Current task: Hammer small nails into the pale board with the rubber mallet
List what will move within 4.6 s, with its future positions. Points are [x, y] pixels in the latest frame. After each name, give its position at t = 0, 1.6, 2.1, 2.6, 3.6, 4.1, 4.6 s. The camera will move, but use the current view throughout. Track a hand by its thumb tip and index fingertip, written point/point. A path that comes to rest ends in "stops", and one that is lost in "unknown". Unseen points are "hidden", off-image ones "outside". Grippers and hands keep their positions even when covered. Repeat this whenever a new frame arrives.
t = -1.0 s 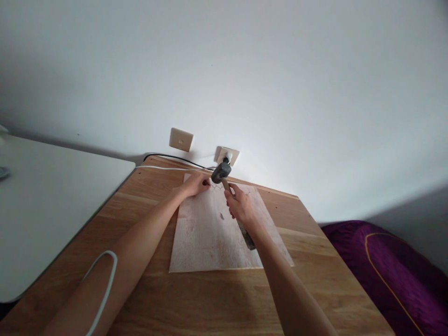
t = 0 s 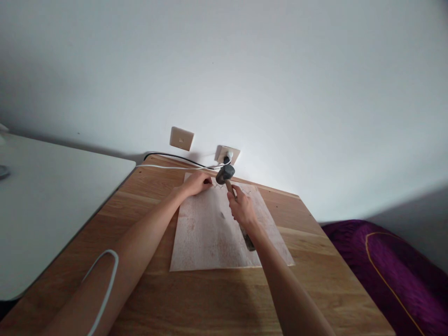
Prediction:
mallet with dark head and pale handle: [234, 199] [234, 201] [232, 201] [247, 216] stops
small metal nail: [223, 216] [223, 216] [223, 216] [225, 214] [207, 179] stops
left hand: [211, 185]/[211, 186] [211, 184]/[210, 186] [216, 192]/[214, 174] [220, 214]/[226, 214] [203, 184]/[206, 183] [204, 184]/[206, 183] [206, 184]/[204, 184]
right hand: [229, 193]/[229, 187] [229, 195]/[228, 188] [230, 195]/[229, 188] [242, 209]/[241, 201] stops

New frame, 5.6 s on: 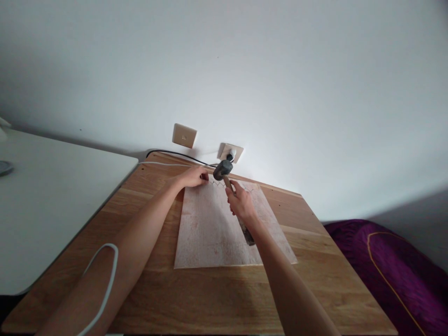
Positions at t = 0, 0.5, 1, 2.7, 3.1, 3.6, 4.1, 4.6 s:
mallet with dark head and pale handle: [233, 196] [230, 199] [227, 194] [230, 203] [256, 231] [353, 291] stops
pale wooden board: [228, 223] [228, 223] [228, 223] [228, 223] [228, 223] [231, 225] [267, 252] [307, 267]
left hand: [207, 183]/[207, 183] [209, 185]/[207, 181] [210, 187]/[212, 177] [214, 189]/[213, 174] [216, 177]/[212, 173] [209, 170]/[204, 170] [242, 188]/[235, 186] [272, 199]/[268, 200]
right hand: [228, 189]/[226, 183] [224, 192]/[223, 185] [222, 189]/[221, 181] [225, 192]/[226, 182] [259, 217]/[253, 218] [275, 245]/[272, 230] [324, 278]/[315, 265] [375, 299]/[361, 284]

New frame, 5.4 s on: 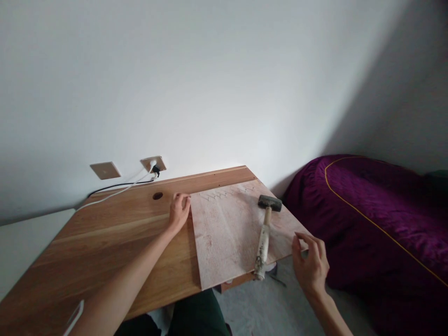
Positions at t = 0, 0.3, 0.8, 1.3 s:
left hand: [188, 198]/[189, 201] [168, 223]/[173, 217] [128, 205]/[146, 208] [132, 208]/[156, 211]
right hand: [295, 239]/[295, 236] [251, 274]/[242, 268] [153, 206]/[155, 208] [170, 204]/[161, 208]

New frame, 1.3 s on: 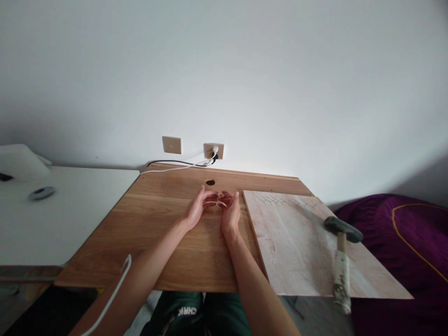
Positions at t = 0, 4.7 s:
left hand: [204, 184]/[218, 194] [277, 310]/[289, 294]

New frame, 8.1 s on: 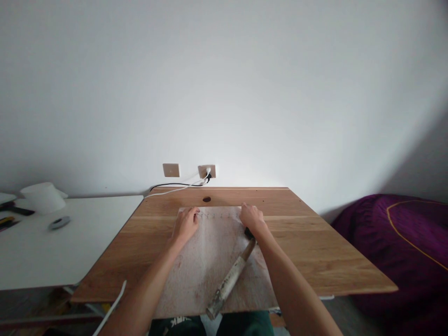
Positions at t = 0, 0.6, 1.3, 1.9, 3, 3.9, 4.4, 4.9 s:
left hand: [195, 215]/[201, 213] [197, 212]/[197, 215] [202, 215]/[205, 216] [200, 215]/[203, 216] [210, 216]/[206, 221] [210, 213]/[208, 220] [212, 214]/[216, 217] [216, 211]/[214, 216]
right hand: [245, 211]/[242, 210] [244, 212]/[242, 212] [235, 212]/[239, 213] [238, 213]/[236, 213] [229, 214]/[230, 216] [221, 213]/[223, 215] [225, 219]/[221, 220] [240, 219]/[238, 220]

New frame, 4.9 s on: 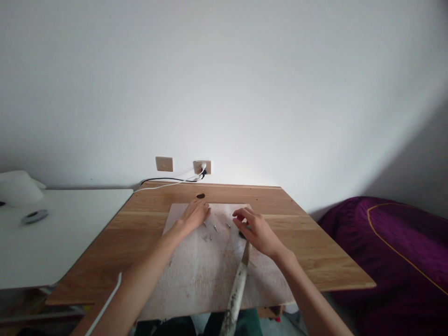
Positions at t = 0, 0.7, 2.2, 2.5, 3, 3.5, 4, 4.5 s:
pale wooden board: [214, 255] [214, 255] [214, 255] [214, 255] [214, 255] [211, 255] [202, 256] [158, 245]
left hand: [209, 209]/[208, 213] [207, 239]/[216, 233] [188, 258]/[194, 244] [188, 258]/[194, 244] [188, 258]/[194, 245] [188, 258]/[194, 240] [177, 259]/[184, 237] [123, 246]/[125, 228]
right hand: [235, 218]/[232, 219] [237, 248]/[234, 257] [236, 268]/[231, 255] [236, 267]/[232, 255] [237, 267]/[232, 255] [236, 267]/[231, 256] [222, 267]/[217, 256] [169, 252]/[170, 248]

